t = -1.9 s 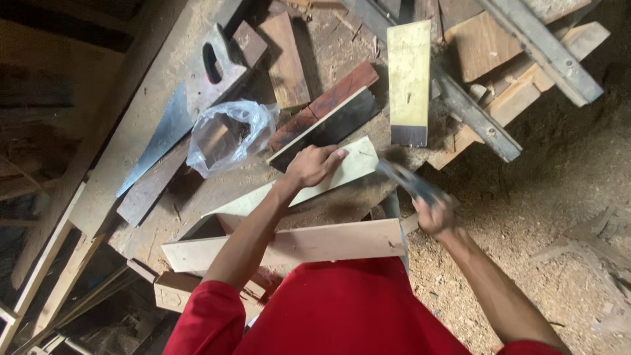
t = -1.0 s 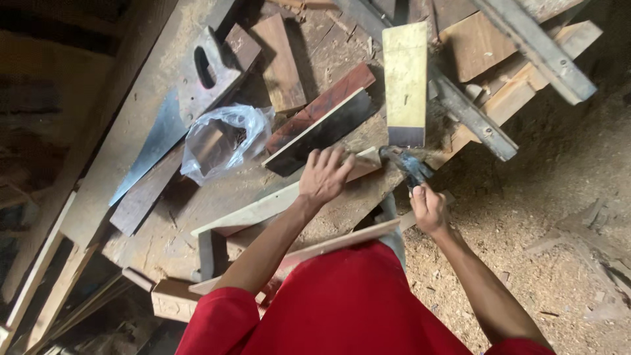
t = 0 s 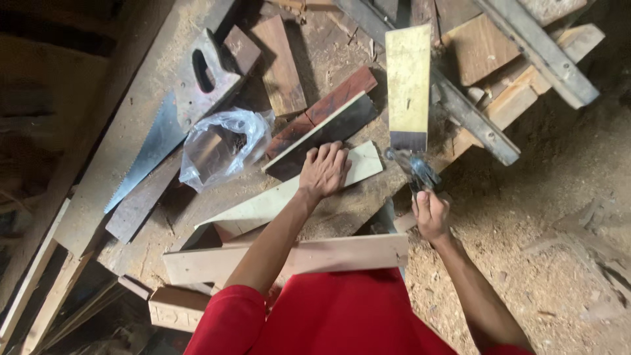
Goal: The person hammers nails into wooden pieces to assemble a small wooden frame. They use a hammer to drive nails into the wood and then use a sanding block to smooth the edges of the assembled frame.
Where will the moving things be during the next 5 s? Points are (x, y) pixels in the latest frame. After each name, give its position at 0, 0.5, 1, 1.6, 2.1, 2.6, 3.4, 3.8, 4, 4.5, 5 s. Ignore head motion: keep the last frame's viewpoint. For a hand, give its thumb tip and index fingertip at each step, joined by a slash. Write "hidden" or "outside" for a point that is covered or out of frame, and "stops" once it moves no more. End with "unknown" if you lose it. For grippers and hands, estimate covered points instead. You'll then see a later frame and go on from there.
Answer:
claw hammer with black grip: (419, 183) (408, 184) (415, 201) (426, 229) (400, 225) (390, 233) (370, 227) (368, 229) (367, 226) (381, 210) (400, 190)
long wooden frame: (291, 225) (290, 223) (292, 229) (302, 239) (297, 245) (297, 247) (297, 243) (297, 240) (301, 241) stops
left hand: (350, 163)/(346, 151) (347, 165)/(342, 156) (352, 171)/(342, 155) (343, 173)/(332, 162) (341, 177)/(331, 168) (349, 174)/(339, 167) (333, 150)/(326, 154) (331, 152)/(328, 151) (340, 160)/(332, 158) (334, 145)/(325, 150) (333, 143)/(328, 149)
right hand: (425, 194)/(415, 205) (413, 200)/(406, 202) (424, 203)/(410, 220) (434, 226)/(413, 240) (410, 216)/(391, 222) (401, 224)/(382, 231) (390, 206)/(371, 216) (384, 209)/(368, 219) (380, 202)/(365, 213) (371, 219)/(374, 221) (397, 191)/(401, 179)

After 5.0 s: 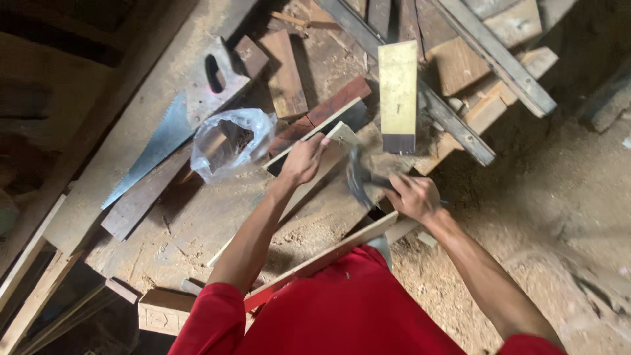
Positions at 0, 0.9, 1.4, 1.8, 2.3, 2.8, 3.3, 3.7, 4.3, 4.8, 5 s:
claw hammer with black grip: (388, 184) (373, 191) (364, 208) (393, 204) (393, 205) (375, 211) (360, 206) (369, 216) (394, 221) (377, 213) (368, 219)
long wooden frame: (298, 225) (301, 225) (305, 229) (304, 231) (299, 235) (299, 238) (297, 240) (301, 233) (294, 229) stops
left hand: (329, 137)/(324, 144) (325, 137)/(320, 143) (326, 140)/(322, 147) (335, 151)/(327, 153) (341, 160)/(334, 159) (346, 175)/(349, 156) (346, 189)/(353, 164) (350, 177)/(348, 149) (341, 155)/(347, 150) (337, 147)/(346, 132) (338, 144)/(350, 124)
right hand: (386, 185)/(390, 175) (374, 194)/(375, 190) (371, 196)/(357, 204) (383, 208)/(393, 177) (380, 206)/(392, 175) (365, 217)/(377, 186) (344, 204)/(354, 197) (354, 214)/(355, 197) (383, 234)/(392, 194) (370, 218)/(370, 223) (376, 196)/(363, 212)

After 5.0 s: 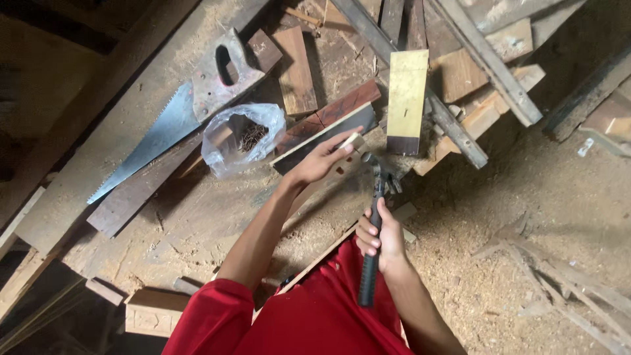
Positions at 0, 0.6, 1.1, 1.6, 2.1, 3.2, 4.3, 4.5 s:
claw hammer with black grip: (376, 221) (377, 226) (370, 220) (377, 213) (382, 214) (359, 206) stops
left hand: (350, 148)/(360, 129) (356, 148)/(360, 124) (350, 145)/(358, 142) (351, 151)/(351, 149) (354, 159)/(344, 156) (349, 155)/(339, 155) (343, 158)/(335, 156) (344, 161)/(335, 159)
right hand: (384, 199)/(371, 214) (378, 203)/(373, 216) (373, 203)/(366, 215) (374, 204)/(366, 211) (375, 209)/(378, 215) (352, 196)/(348, 199) (354, 196)/(354, 203) (355, 199)/(357, 202)

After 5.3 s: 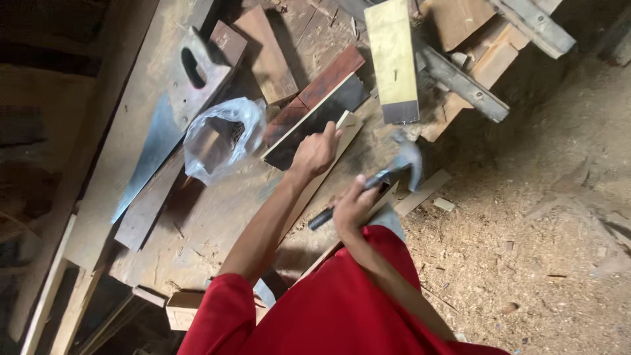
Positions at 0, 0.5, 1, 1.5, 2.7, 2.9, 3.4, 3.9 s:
claw hammer with black grip: (367, 187) (362, 188) (403, 213) (378, 206) (387, 169) (381, 163) (368, 160) (375, 155)
long wooden frame: (311, 217) (306, 219) (312, 221) (311, 220) (310, 212) (313, 202) (287, 219) (278, 216)
left hand: (334, 138)/(325, 137) (337, 133)/(327, 133) (346, 131)/(334, 126) (346, 129)/(333, 129) (332, 142)/(333, 129) (328, 141)/(328, 128) (310, 243)/(290, 202) (270, 247)/(265, 199)
right hand: (353, 180)/(353, 182) (356, 182)/(355, 187) (399, 194)/(400, 202) (378, 191)/(373, 193) (355, 155)/(376, 158) (351, 151)/(369, 147) (333, 151)/(357, 133) (358, 154)/(359, 145)

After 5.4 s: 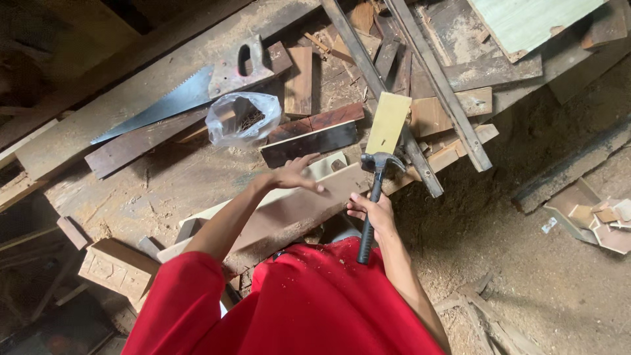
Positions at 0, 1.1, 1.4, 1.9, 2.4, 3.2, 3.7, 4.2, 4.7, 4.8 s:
claw hammer with black grip: (375, 199) (357, 209) (345, 197) (357, 202) (376, 216) (376, 189) (321, 151) (309, 134) (327, 136) (333, 139)
long wooden frame: (274, 211) (281, 226) (277, 216) (259, 210) (263, 211) (269, 220) stops
left hand: (317, 192)/(315, 158) (315, 165)/(318, 154) (320, 176)/(306, 144) (335, 177)/(314, 144) (337, 179)/(314, 144) (255, 109)/(255, 108) (257, 130)/(253, 128) (246, 134)/(244, 136) (232, 142)/(232, 143) (241, 151)/(243, 152)
right hand: (356, 195)/(366, 195) (354, 192)/(345, 190) (350, 173)/(337, 171) (343, 205)/(348, 201) (363, 212)/(371, 215) (362, 189)/(367, 191) (309, 160)/(318, 160) (297, 144)/(307, 143) (314, 143)/(322, 143) (321, 145)/(328, 145)

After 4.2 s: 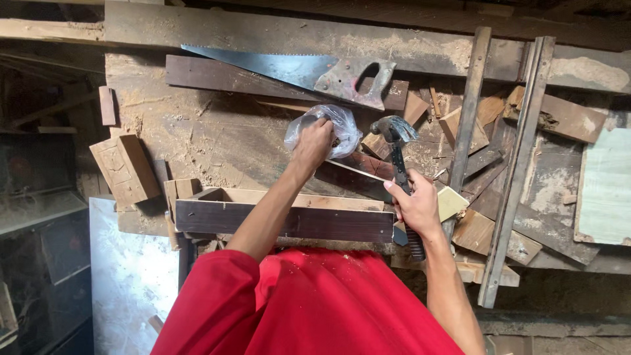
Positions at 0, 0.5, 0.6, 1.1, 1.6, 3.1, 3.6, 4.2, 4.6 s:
claw hammer with black grip: (402, 181) (413, 191) (419, 198) (450, 247) (443, 265) (427, 289) (430, 295) (420, 288) (410, 283)
long wooden frame: (284, 216) (284, 216) (284, 216) (284, 216) (284, 216) (302, 210) stops
small nail: hidden hidden (323, 151) (414, 240) (418, 248) (416, 230) (418, 234) (413, 234) (410, 231)
left hand: (332, 133)/(329, 132) (325, 139)/(324, 140) (329, 153)/(329, 155) (411, 249)/(418, 238) (413, 251)/(413, 244) (412, 231)/(418, 226) (411, 235)/(416, 230) (406, 233)/(412, 231) (405, 234)/(409, 232)
right hand: (387, 183)/(394, 187) (399, 189)/(405, 193) (404, 196)/(410, 199) (426, 244)/(439, 243) (425, 258)/(430, 260) (414, 281)/(417, 287) (421, 297)/(421, 294) (412, 294)/(416, 289) (405, 291)/(404, 288)

